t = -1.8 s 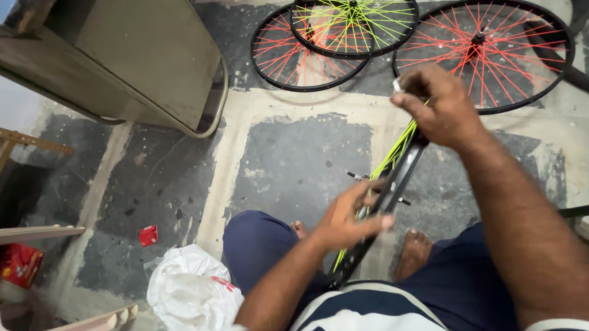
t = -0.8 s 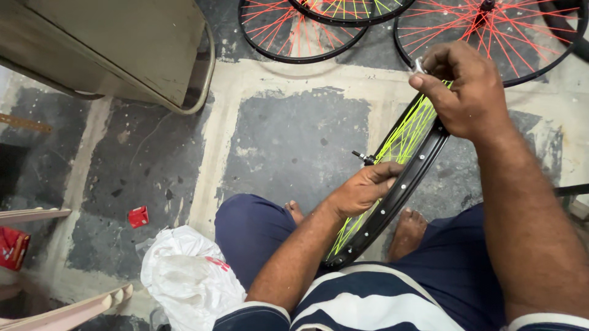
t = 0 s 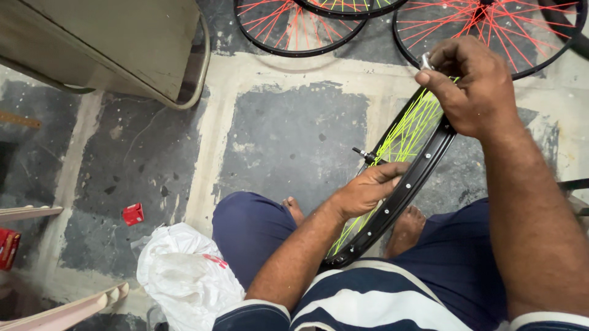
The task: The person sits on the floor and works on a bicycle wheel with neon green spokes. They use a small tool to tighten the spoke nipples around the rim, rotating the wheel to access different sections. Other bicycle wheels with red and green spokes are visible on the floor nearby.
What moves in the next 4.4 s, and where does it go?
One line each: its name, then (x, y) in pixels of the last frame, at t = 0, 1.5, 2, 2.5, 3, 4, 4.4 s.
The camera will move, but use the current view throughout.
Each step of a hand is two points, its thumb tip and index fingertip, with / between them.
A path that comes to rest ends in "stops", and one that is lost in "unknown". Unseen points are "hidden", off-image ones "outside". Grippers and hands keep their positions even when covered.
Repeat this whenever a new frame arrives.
small silver spoke wrench: (426, 63) (438, 53) (442, 56) (425, 70) (428, 70) (443, 61) (437, 61)
left hand: (404, 183)/(419, 172) (391, 184)/(401, 174) (413, 170)/(431, 165) (393, 193)/(410, 188) (397, 189)/(413, 182) (406, 192)/(423, 182) (414, 160)/(418, 151)
right hand: (421, 75)/(437, 68) (433, 65)/(450, 60) (438, 65)/(453, 57) (422, 85)/(440, 77) (421, 85)/(439, 77) (438, 73)/(455, 67) (433, 75)/(449, 69)

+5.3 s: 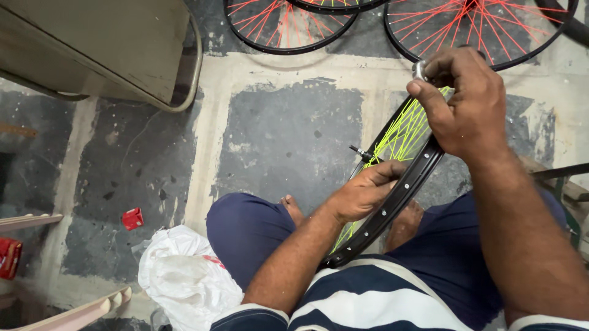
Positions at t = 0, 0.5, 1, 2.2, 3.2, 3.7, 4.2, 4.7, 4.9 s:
black bicycle wheel with neon green spokes: (393, 161) (392, 159) (391, 161) (390, 161) (385, 170) (392, 166) stops
left hand: (397, 181)/(416, 171) (401, 177)/(419, 170) (400, 180)/(418, 170) (398, 180)/(417, 172) (379, 189)/(391, 177) (405, 185)/(422, 177) (407, 176)/(425, 171) (405, 175)/(423, 171) (404, 175)/(416, 177)

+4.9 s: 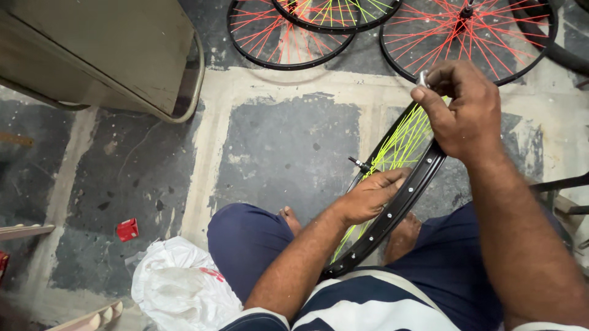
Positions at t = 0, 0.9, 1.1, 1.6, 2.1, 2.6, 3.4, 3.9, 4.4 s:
black bicycle wheel with neon green spokes: (393, 173) (392, 173) (392, 173) (401, 184) (407, 173) (408, 170) (395, 173) stops
small silver spoke wrench: (423, 78) (422, 80) (422, 82) (444, 77) (460, 55) (444, 71) (427, 73) (427, 77) (408, 101)
left hand: (404, 184)/(416, 187) (402, 189)/(417, 181) (404, 189)/(421, 181) (386, 231)/(399, 229) (409, 197)/(420, 188) (419, 198)/(423, 182) (408, 180)/(420, 178) (411, 176)/(422, 180) (386, 206)/(402, 199)
right hand: (417, 89)/(433, 85) (417, 90)/(432, 86) (416, 91)/(433, 88) (436, 88)/(448, 83) (456, 66)/(469, 61) (436, 83)/(452, 78) (422, 86)/(437, 81) (422, 88)/(438, 83) (404, 114)/(418, 104)

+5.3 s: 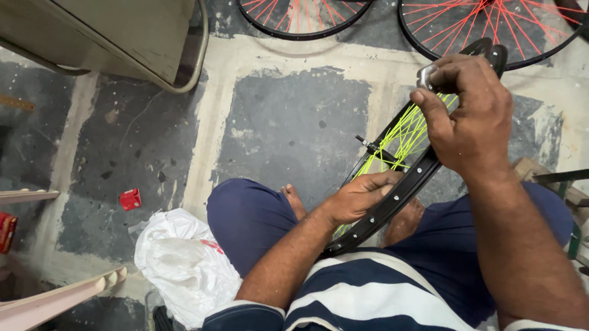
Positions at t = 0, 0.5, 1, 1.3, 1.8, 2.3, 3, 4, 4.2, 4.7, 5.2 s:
black bicycle wheel with neon green spokes: (399, 159) (399, 158) (371, 151) (357, 150) (342, 149) (345, 146) (348, 145) (354, 143) (354, 145) (358, 146) (351, 144)
small silver spoke wrench: (425, 77) (424, 76) (419, 135) (374, 164) hidden hidden hidden hidden hidden (385, 144) hidden
left hand: (391, 191)/(410, 185) (392, 182)/(406, 186) (366, 194)/(361, 134) (344, 208)/(335, 154) (344, 207)/(310, 147) (345, 207)/(311, 148) (347, 209)/(318, 149) (352, 209)/(322, 149) (352, 208)/(323, 148) (373, 163)/(353, 98) (349, 206)/(333, 147)
right hand: (416, 91)/(435, 83) (416, 89)/(434, 81) (410, 144)/(421, 134) (361, 170)/(361, 158) (348, 166)/(353, 146) (346, 168)/(347, 143) (349, 169)/(349, 147) (360, 166)/(363, 145) (358, 174)/(357, 145) (386, 153)/(388, 143) (373, 158)/(365, 159)

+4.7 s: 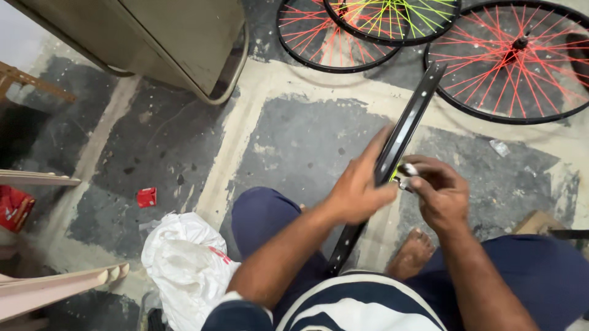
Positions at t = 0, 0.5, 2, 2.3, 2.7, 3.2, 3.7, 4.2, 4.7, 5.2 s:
left hand: (399, 187)/(386, 123) (370, 226)/(362, 167) (374, 230)/(355, 165) (375, 230)/(353, 164) (376, 231)/(355, 164) (375, 231)/(356, 165) (403, 199)/(386, 131) (378, 233)/(378, 175) (371, 230)/(369, 173) (367, 226)/(363, 169)
right hand: (409, 179)/(412, 170) (395, 183)/(386, 182) (386, 203)/(385, 182) (386, 202)/(384, 182) (387, 201)/(387, 183) (376, 198)/(375, 176) (403, 189)/(398, 177) (394, 190)/(389, 178) (389, 180)/(381, 172) (377, 200)/(378, 174)

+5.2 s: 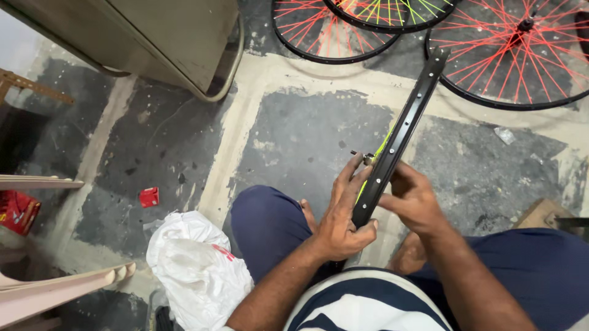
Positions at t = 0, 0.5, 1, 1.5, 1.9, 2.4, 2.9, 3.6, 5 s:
left hand: (372, 223)/(366, 166) (375, 224)/(352, 159) (375, 224)/(353, 161) (375, 226)/(352, 162) (379, 219)/(356, 155) (379, 212)/(370, 151) (371, 225)/(357, 167) stops
right hand: (382, 197)/(382, 170) (387, 191)/(389, 175) (380, 189)/(380, 165) (390, 196)/(390, 171) (396, 188)/(388, 172) (399, 184)/(402, 171) (380, 190)/(382, 175) (380, 193)/(384, 178) (377, 193)/(379, 167)

